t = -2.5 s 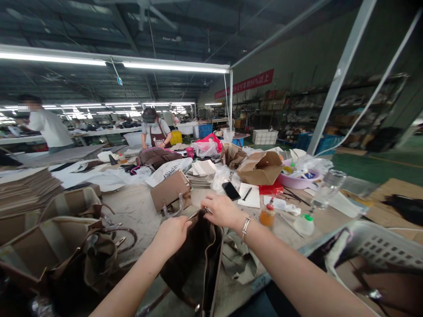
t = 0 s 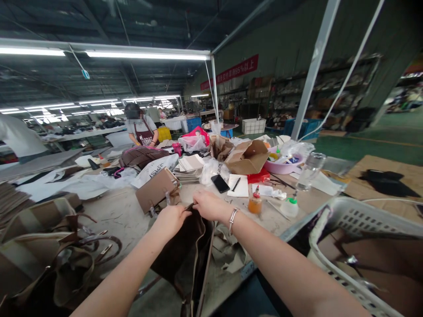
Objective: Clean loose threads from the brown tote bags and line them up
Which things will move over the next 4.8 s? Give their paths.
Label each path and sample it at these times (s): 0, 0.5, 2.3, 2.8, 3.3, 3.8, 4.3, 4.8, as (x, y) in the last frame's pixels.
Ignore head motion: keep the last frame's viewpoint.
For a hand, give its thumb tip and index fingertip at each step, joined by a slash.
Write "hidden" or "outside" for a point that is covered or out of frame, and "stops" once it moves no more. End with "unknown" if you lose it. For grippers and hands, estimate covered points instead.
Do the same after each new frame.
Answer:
brown tote bag: (186, 257) (189, 255) (182, 238) (175, 294) (176, 285) (174, 282) (175, 279) (178, 278)
left hand: (190, 213)/(185, 218) (191, 209)/(186, 218) (155, 222)/(155, 224) (133, 275)/(130, 257) (180, 248)/(175, 246) (178, 230)/(175, 237) stops

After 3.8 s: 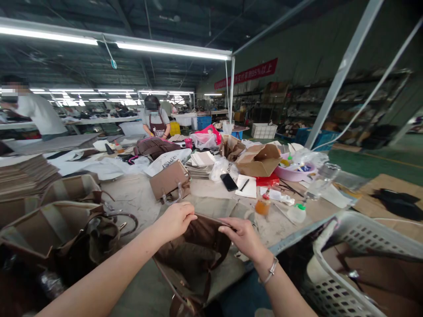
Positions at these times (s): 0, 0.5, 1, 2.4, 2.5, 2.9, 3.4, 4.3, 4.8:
brown tote bag: (192, 257) (192, 255) (195, 254) (194, 256) (195, 256) (194, 258) (194, 253) (197, 270) (203, 264)
left hand: (196, 215)/(192, 220) (196, 215)/(191, 220) (198, 215)/(193, 220) (189, 217)/(181, 220) (188, 215)/(181, 219) (188, 212)/(183, 216) (188, 210)/(183, 213) (180, 227)/(188, 214) (194, 215)/(189, 217)
right hand: (221, 228)/(218, 220) (226, 227)/(220, 220) (213, 226)/(211, 220) (210, 218)/(214, 221) (209, 218)/(214, 221) (210, 217)/(215, 220) (205, 216)/(212, 212) (209, 223)/(218, 230) (210, 227)/(220, 236)

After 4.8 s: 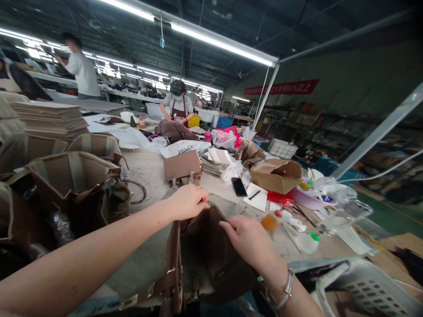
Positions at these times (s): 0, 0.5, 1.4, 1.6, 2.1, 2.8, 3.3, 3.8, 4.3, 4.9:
left hand: (209, 206)/(202, 206) (207, 206)/(200, 207) (191, 217)/(197, 199) (187, 215)/(193, 203) (192, 210)/(195, 205) (191, 211)/(192, 202) (193, 212)/(194, 202) (187, 216)/(194, 204) (186, 213)/(192, 204) (187, 212)/(193, 206)
right hand: (223, 223)/(231, 236) (213, 228)/(218, 227) (214, 213)/(219, 225) (213, 213)/(219, 226) (208, 218)/(209, 206) (207, 210)/(210, 213) (201, 212)/(201, 211) (201, 211)/(201, 217) (196, 216)/(194, 205) (198, 211)/(196, 215)

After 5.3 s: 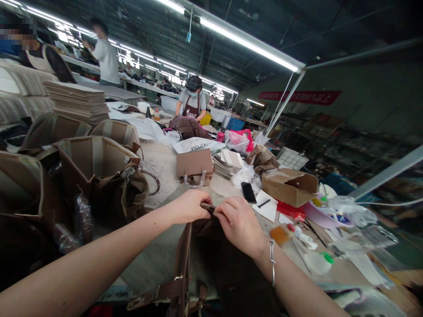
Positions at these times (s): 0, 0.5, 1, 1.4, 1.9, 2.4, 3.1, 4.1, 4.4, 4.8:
brown tote bag: (221, 269) (221, 268) (221, 265) (222, 260) (222, 261) (226, 262) (224, 264) (230, 269) (229, 268) (230, 265)
right hand: (219, 213)/(218, 216) (221, 212)/(220, 216) (214, 213)/(215, 213) (213, 208)/(213, 211) (215, 207)/(214, 209) (226, 201)/(228, 204) (222, 208)/(219, 211) (229, 212)/(225, 214) (226, 209)/(224, 213) (268, 203)/(249, 196)

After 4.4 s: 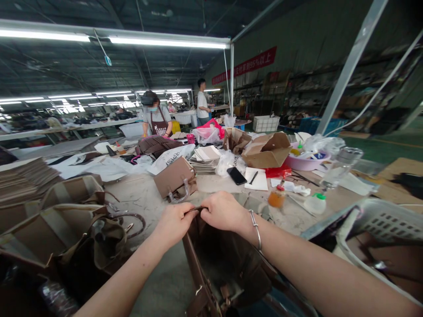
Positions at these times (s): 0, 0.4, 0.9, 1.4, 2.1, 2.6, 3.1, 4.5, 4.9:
grey-green cloth rag: (260, 214) (260, 214) (260, 214) (254, 220) (209, 207) (198, 214) (192, 218) (186, 211) (221, 206)
left hand: (194, 211)/(193, 220) (198, 222)/(202, 215) (202, 211)/(194, 220) (208, 212)/(201, 221) (203, 212)/(201, 218) (202, 212)/(200, 218) (205, 212)/(201, 216) (199, 211)/(199, 215) (204, 210)/(199, 217)
right hand: (204, 211)/(206, 215) (237, 184)/(223, 186) (243, 195)/(240, 193) (246, 227)/(240, 214) (209, 207)/(210, 212) (208, 203)/(210, 210) (211, 205)/(208, 207) (209, 208)/(210, 208) (233, 193)/(228, 186)

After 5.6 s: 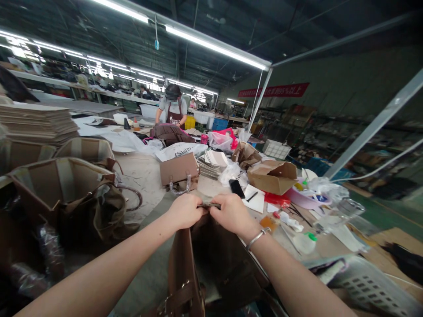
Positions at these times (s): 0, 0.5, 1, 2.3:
brown tote bag: (211, 267) (212, 263) (212, 265) (205, 276)
grey-green cloth rag: (207, 203) (220, 206) (209, 202) (204, 203)
left hand: (206, 210)/(200, 214) (206, 211)/(200, 216) (207, 212)/(201, 215) (193, 211)/(188, 214)

